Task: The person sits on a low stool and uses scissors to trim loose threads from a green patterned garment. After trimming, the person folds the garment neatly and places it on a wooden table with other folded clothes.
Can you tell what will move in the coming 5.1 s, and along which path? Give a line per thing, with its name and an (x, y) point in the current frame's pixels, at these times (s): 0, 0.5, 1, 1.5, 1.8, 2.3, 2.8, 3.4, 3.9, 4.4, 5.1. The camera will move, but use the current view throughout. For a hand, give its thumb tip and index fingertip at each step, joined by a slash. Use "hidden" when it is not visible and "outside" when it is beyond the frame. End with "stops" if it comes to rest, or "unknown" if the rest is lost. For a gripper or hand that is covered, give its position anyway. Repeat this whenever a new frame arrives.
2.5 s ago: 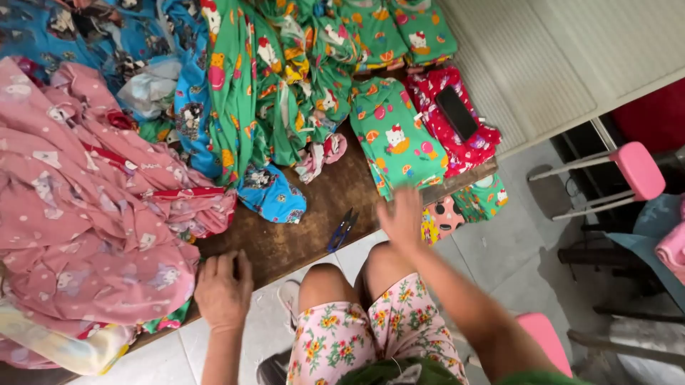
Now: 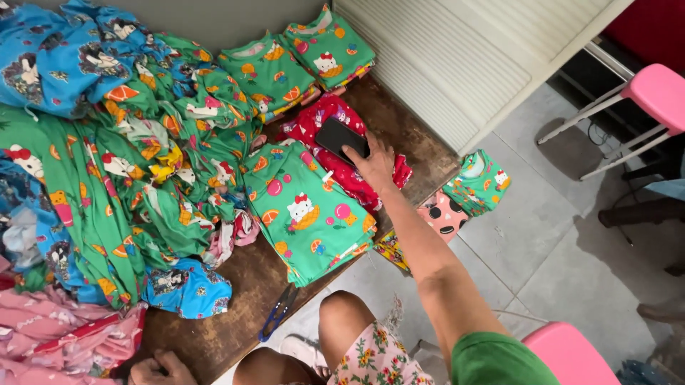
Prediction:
blue-handled thread snips: (278, 312) (278, 312) (278, 312) (278, 312) (271, 318) (296, 378) outside outside outside outside (343, 366)
green Hello Kitty print garment: (86, 209) (86, 209) (86, 209) (86, 209) (86, 209) (42, 287) outside outside outside outside outside
left hand: (155, 353)/(161, 369) (151, 369)/(155, 375) outside (92, 338)/(84, 342) (47, 335)/(44, 339) outside outside outside outside outside outside
right hand: (345, 147)/(367, 131) (309, 265)/(308, 238) (302, 270)/(301, 248) (277, 359)/(259, 346) (269, 348)/(271, 340) outside outside outside outside outside outside

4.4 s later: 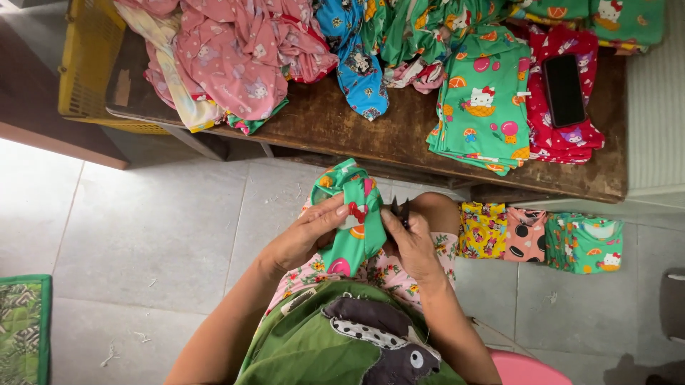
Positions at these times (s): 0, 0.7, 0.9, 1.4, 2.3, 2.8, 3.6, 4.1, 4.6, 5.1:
blue-handled thread snips: (399, 214) (452, 202) (444, 201) (421, 213) (380, 234) (393, 240) (424, 203) (418, 212) (396, 225) (513, 210)
green Hello Kitty print garment: (351, 214) (364, 214) (350, 209) (342, 205) (347, 202) (346, 200) (350, 215) (349, 216) (348, 212) (382, 187)
left hand: (350, 209)/(370, 200) (331, 222)/(332, 185) (335, 228)/(333, 182) (342, 218)/(341, 178) (356, 217)/(353, 182) (351, 211)/(357, 189) (332, 205)/(339, 213) (338, 208)/(343, 217) (358, 235)/(359, 222) (284, 181)/(295, 168)
right hand: (381, 214)/(366, 214) (415, 209)/(421, 205) (405, 197)/(411, 195) (351, 219)/(350, 216) (370, 233)/(373, 235) (360, 243)/(387, 236) (389, 213)/(391, 204) (378, 203)/(382, 196) (358, 227)/(365, 217) (473, 187)/(482, 198)

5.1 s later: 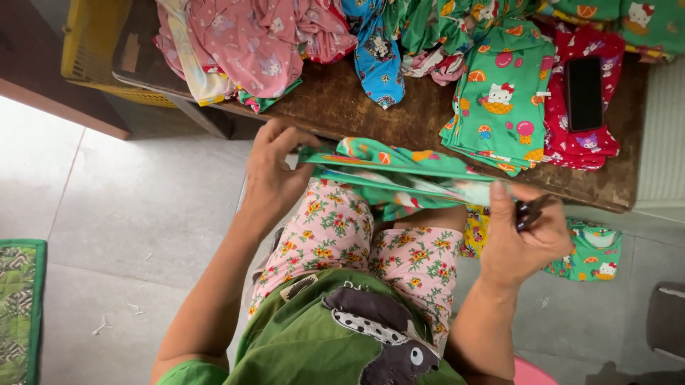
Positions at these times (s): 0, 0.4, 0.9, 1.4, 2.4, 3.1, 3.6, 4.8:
blue-handled thread snips: (532, 211) (581, 206) (507, 100) (426, 177) (365, 235) (334, 231) (349, 227) (376, 226)
green Hello Kitty print garment: (398, 178) (426, 181) (308, 124) (243, 249) (339, 198) (327, 192) (323, 192) (325, 186)
left hand: (303, 162)/(316, 149) (320, 150)/(347, 143) (108, 56)/(158, 36) (167, 249)/(178, 233) (302, 196)/(300, 193) (285, 231)/(294, 244) (309, 224)/(310, 227) (321, 228)/(350, 202)
right hand: (501, 183)/(508, 194) (557, 172)/(554, 190) (458, 100)/(455, 98) (323, 202)/(300, 189) (339, 243)/(346, 231) (314, 240)/(316, 238) (331, 232)/(334, 228) (355, 231)/(352, 232)

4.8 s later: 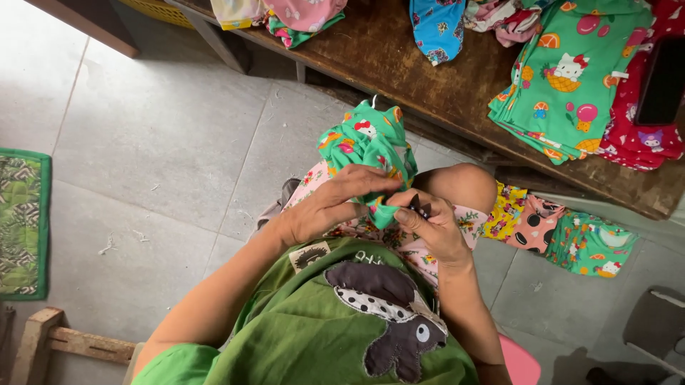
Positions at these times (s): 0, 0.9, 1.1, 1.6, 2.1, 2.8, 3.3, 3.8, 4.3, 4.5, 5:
blue-handled thread snips: (418, 209) (412, 213) (413, 215) (401, 205) (398, 202) (399, 203) (411, 210) stops
left hand: (363, 206)/(399, 181) (374, 194)/(379, 195) (372, 188)/(375, 190) (364, 186)/(363, 188) (364, 187)/(362, 189) (371, 193)/(369, 194) (383, 205)/(390, 201) stops
right hand: (394, 210)/(389, 210) (379, 195)/(381, 189) (384, 192)/(384, 192) (391, 205)/(399, 193) (390, 207)/(399, 193) (389, 207)/(400, 193) (396, 211)/(407, 197) (391, 216)/(401, 197) stops

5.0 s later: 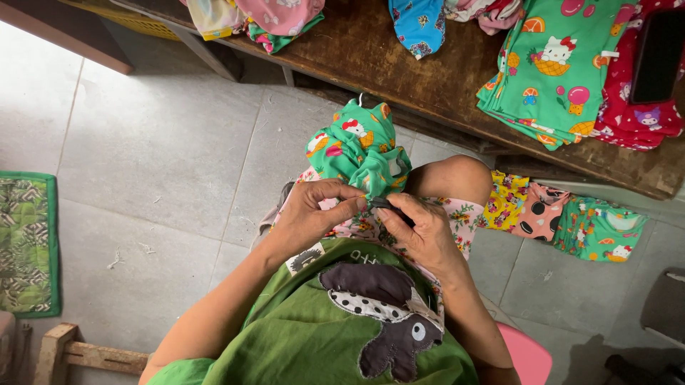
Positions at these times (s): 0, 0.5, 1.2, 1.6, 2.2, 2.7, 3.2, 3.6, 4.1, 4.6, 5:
blue-handled thread snips: (390, 207) (395, 208) (385, 212) (386, 208) (386, 206) (392, 210) (399, 210) (412, 211) (390, 213) stops
right hand: (379, 215)/(385, 195) (386, 212)/(385, 203) (366, 216)/(378, 199) (370, 213)/(378, 197) (372, 211)/(381, 198) (375, 209)/(378, 200) (368, 206)/(376, 193) (378, 205)/(387, 198) (371, 217)/(381, 195) (377, 216)/(381, 199) (377, 214)/(381, 200)

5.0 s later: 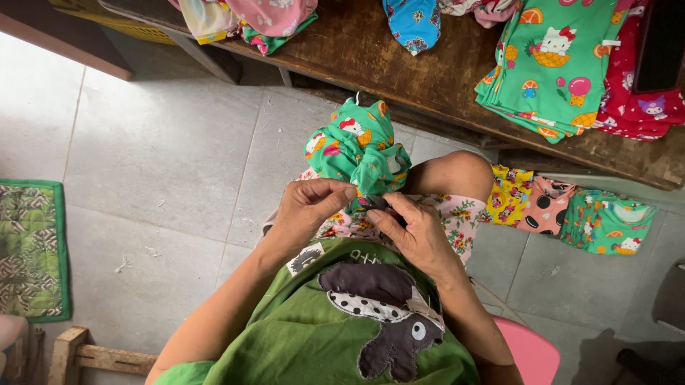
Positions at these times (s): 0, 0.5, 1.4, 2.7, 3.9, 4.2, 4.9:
blue-handled thread snips: (383, 206) (383, 206) (385, 207) (386, 208) (410, 164) (421, 157) (486, 165)
green Hello Kitty print garment: (358, 151) (358, 150) (360, 151) (362, 150) (356, 159) (361, 158) (389, 176)
left hand: (352, 192)/(359, 190) (354, 193)/(360, 191) (355, 195)/(361, 192) (358, 199)/(364, 197) (309, 179)/(310, 176) (316, 176)/(317, 173) (328, 226)/(331, 215)
right hand: (371, 213)/(376, 199) (369, 213)/(377, 195) (373, 216)/(379, 196) (376, 213)/(379, 201) (390, 173)/(393, 178) (403, 155)/(408, 157) (456, 165)/(464, 169)

